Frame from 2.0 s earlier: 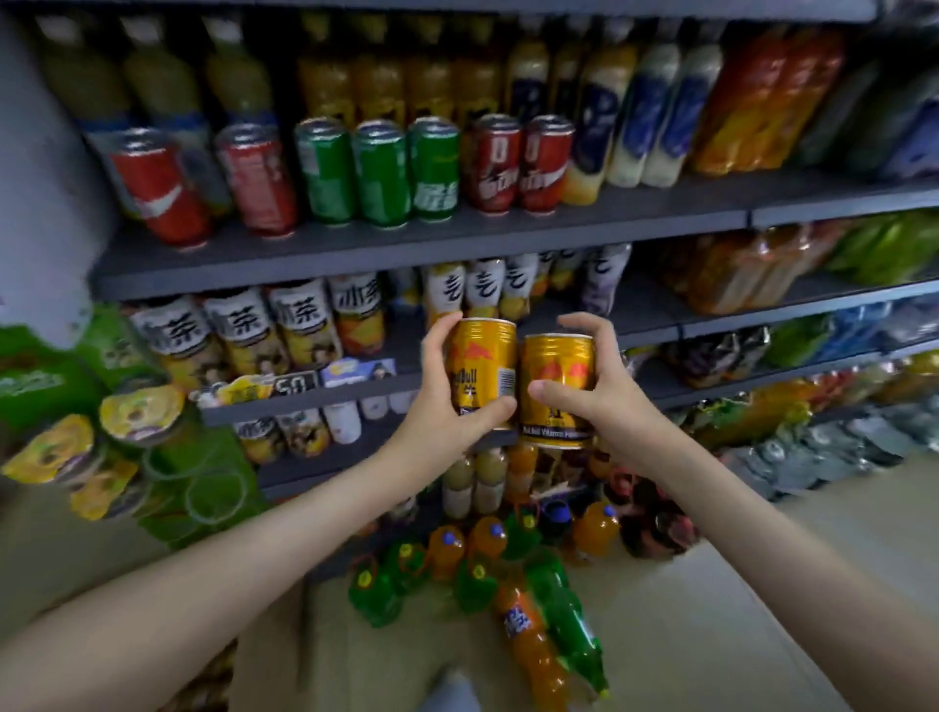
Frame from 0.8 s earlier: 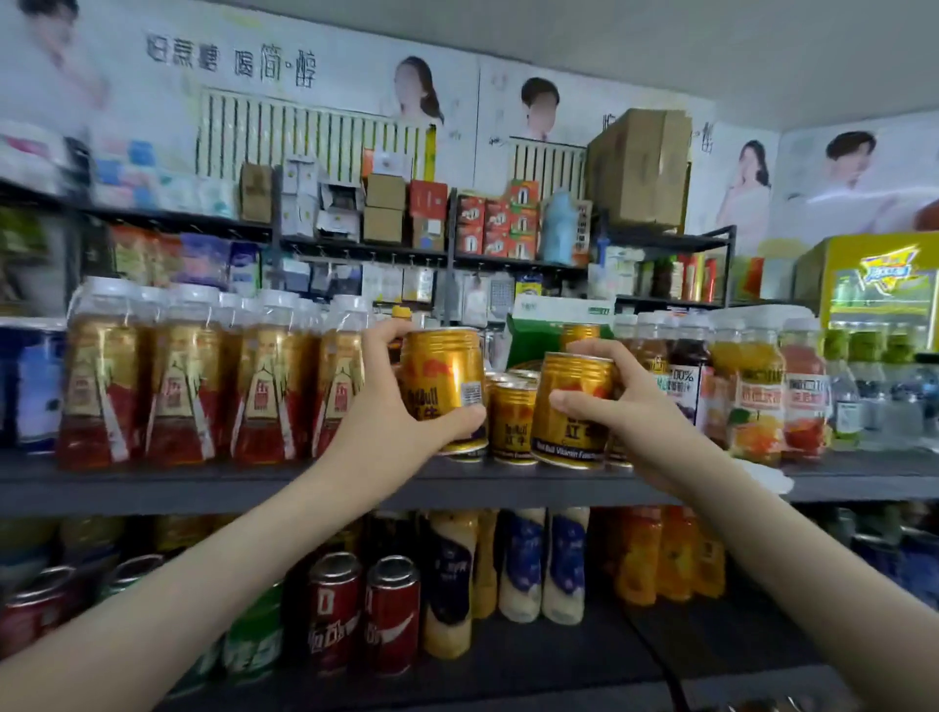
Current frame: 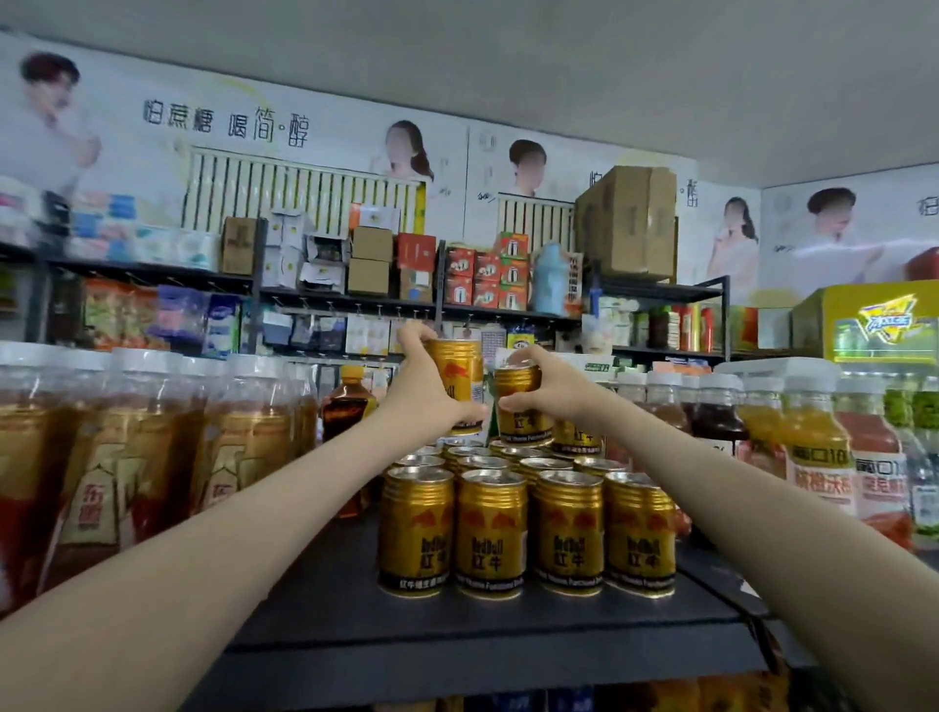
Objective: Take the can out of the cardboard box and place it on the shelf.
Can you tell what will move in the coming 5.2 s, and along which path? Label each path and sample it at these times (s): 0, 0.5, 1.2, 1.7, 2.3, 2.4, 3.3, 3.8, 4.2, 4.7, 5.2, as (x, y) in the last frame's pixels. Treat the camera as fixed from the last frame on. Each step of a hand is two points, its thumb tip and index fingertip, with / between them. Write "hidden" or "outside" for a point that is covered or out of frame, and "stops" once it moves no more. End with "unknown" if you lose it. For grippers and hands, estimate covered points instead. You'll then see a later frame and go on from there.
gold Red Bull can: (455, 385) (444, 387) (471, 410) (477, 413) stops
left hand: (491, 405)/(442, 336) (475, 409)/(430, 350) (494, 431)/(458, 378) (492, 451)/(475, 377) (497, 427)/(480, 349) (500, 423)/(484, 341) outside unknown
right hand: (496, 403)/(506, 364) (493, 418)/(501, 376) (518, 448)/(510, 364) (518, 451)/(499, 369) (523, 421)/(522, 353) (525, 414)/(524, 349) outside unknown

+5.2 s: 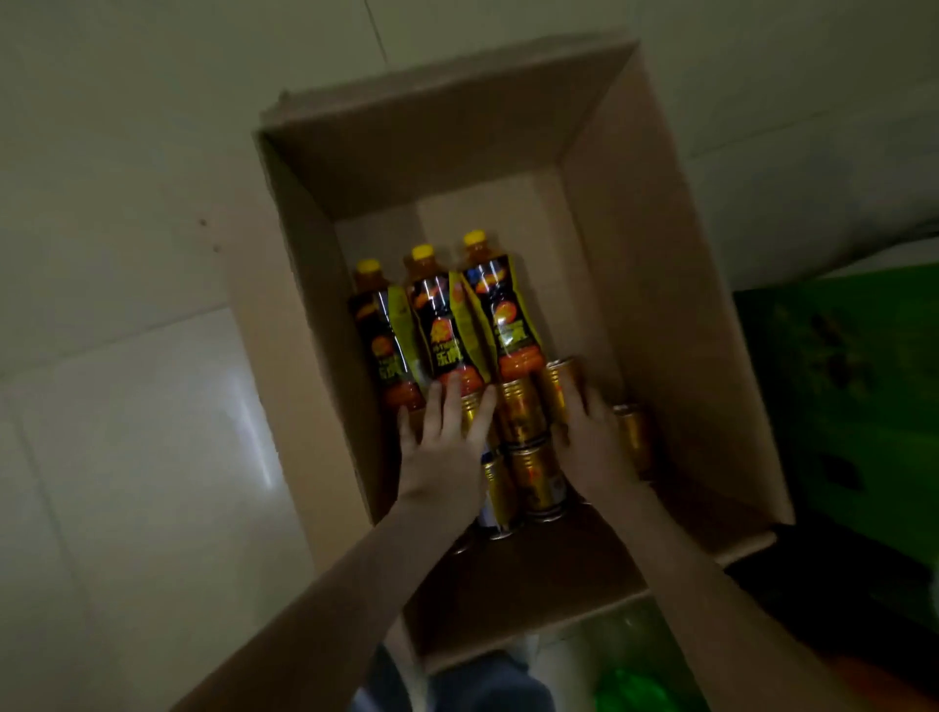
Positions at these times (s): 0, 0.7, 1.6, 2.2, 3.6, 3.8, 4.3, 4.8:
gold Red Bull can: (562, 389) (489, 406) (399, 419) hidden hidden hidden hidden hidden
gold Red Bull can: (519, 411) hidden (567, 407) hidden hidden hidden hidden hidden
left hand: (477, 460)/(486, 373) (530, 415)/(483, 355) (449, 402)/(394, 328) unknown
right hand: (554, 425)/(569, 365) (462, 445)/(509, 366) (544, 446)/(579, 362) unknown

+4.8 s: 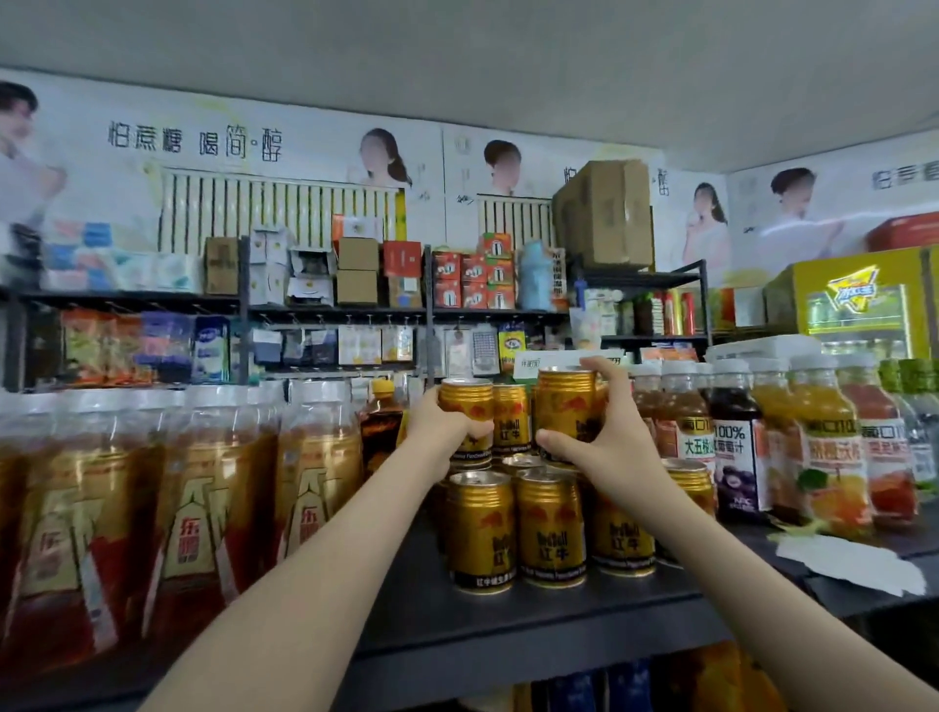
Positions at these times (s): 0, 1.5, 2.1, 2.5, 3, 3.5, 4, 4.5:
gold Red Bull can: (568, 413) (618, 414) (629, 417) stops
left hand: (497, 426)/(465, 388) (579, 494)/(569, 453) (565, 507)/(548, 477) (565, 509)/(546, 485) (592, 606)/(589, 558) unknown
right hand: (536, 433)/(577, 356) (589, 429)/(638, 361) (623, 451)/(633, 375) (625, 438)/(633, 358) (614, 591)/(605, 533) outside unknown

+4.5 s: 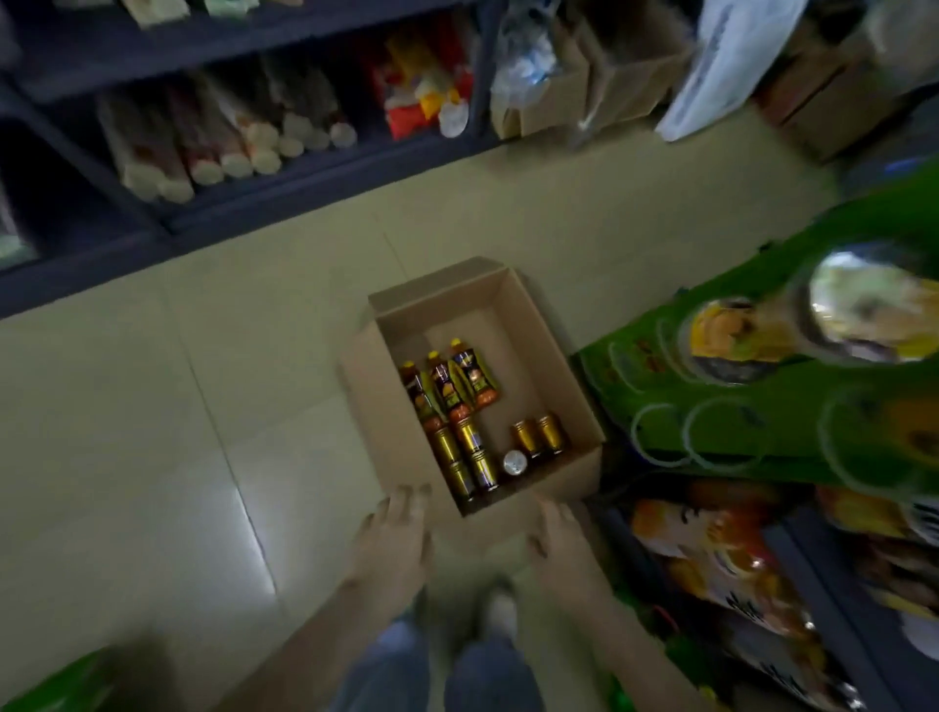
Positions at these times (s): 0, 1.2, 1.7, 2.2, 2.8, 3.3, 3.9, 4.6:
gold Red Bull can: (514, 464) (494, 440) (458, 411) (484, 416) (721, 588) hidden hidden hidden
gold Red Bull can: (525, 437) (525, 437) (512, 436) (514, 425) (826, 683) hidden hidden hidden
left hand: (427, 526)/(430, 475) (491, 460)/(482, 411) (478, 414)/(453, 407) (504, 420)/(480, 406) (824, 680)/(732, 563) unknown
right hand: (533, 531)/(541, 485) (493, 455)/(487, 415) (512, 446)/(520, 418) (503, 436)/(523, 408) (835, 674)/(845, 620) unknown

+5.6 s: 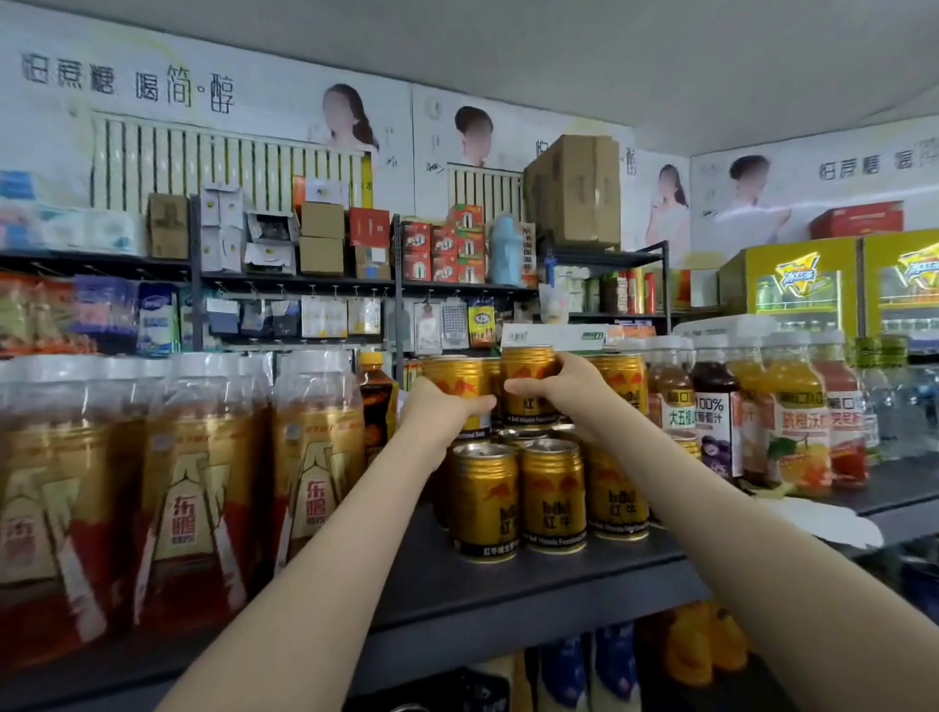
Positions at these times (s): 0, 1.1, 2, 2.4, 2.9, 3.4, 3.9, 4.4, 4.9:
left hand: (501, 395)/(456, 382) (480, 424)/(434, 388) unknown
right hand: (495, 384)/(526, 363) (523, 400)/(542, 327) unknown

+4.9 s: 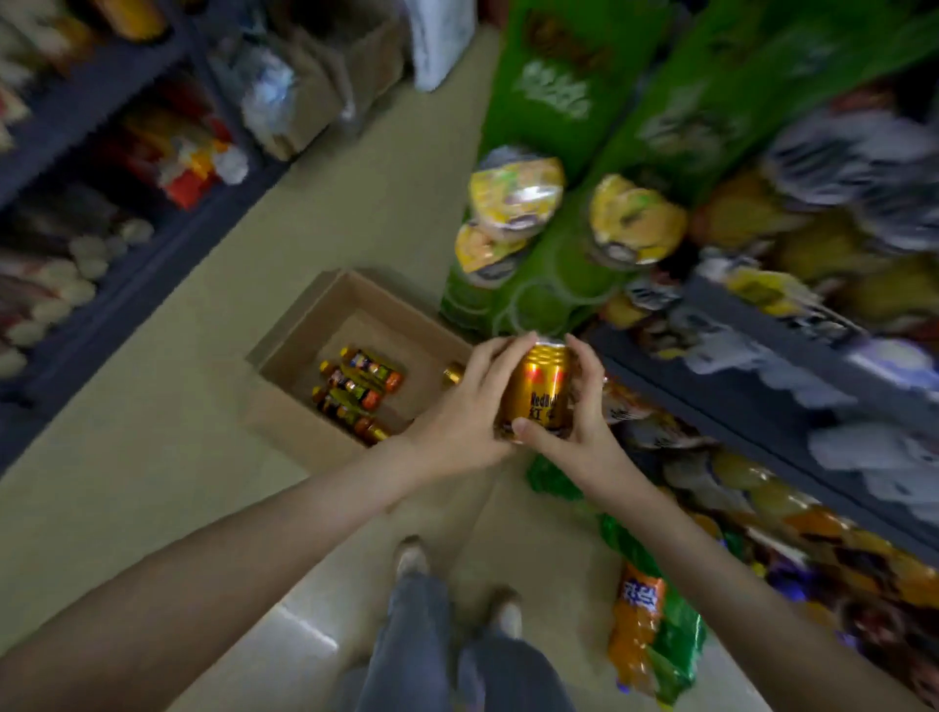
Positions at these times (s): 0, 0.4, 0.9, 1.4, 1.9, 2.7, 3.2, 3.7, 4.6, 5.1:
gold Red Bull can: (540, 389) outside hidden hidden hidden hidden hidden hidden hidden hidden
left hand: (532, 436)/(533, 330) outside unknown
right hand: (512, 422)/(557, 339) outside unknown

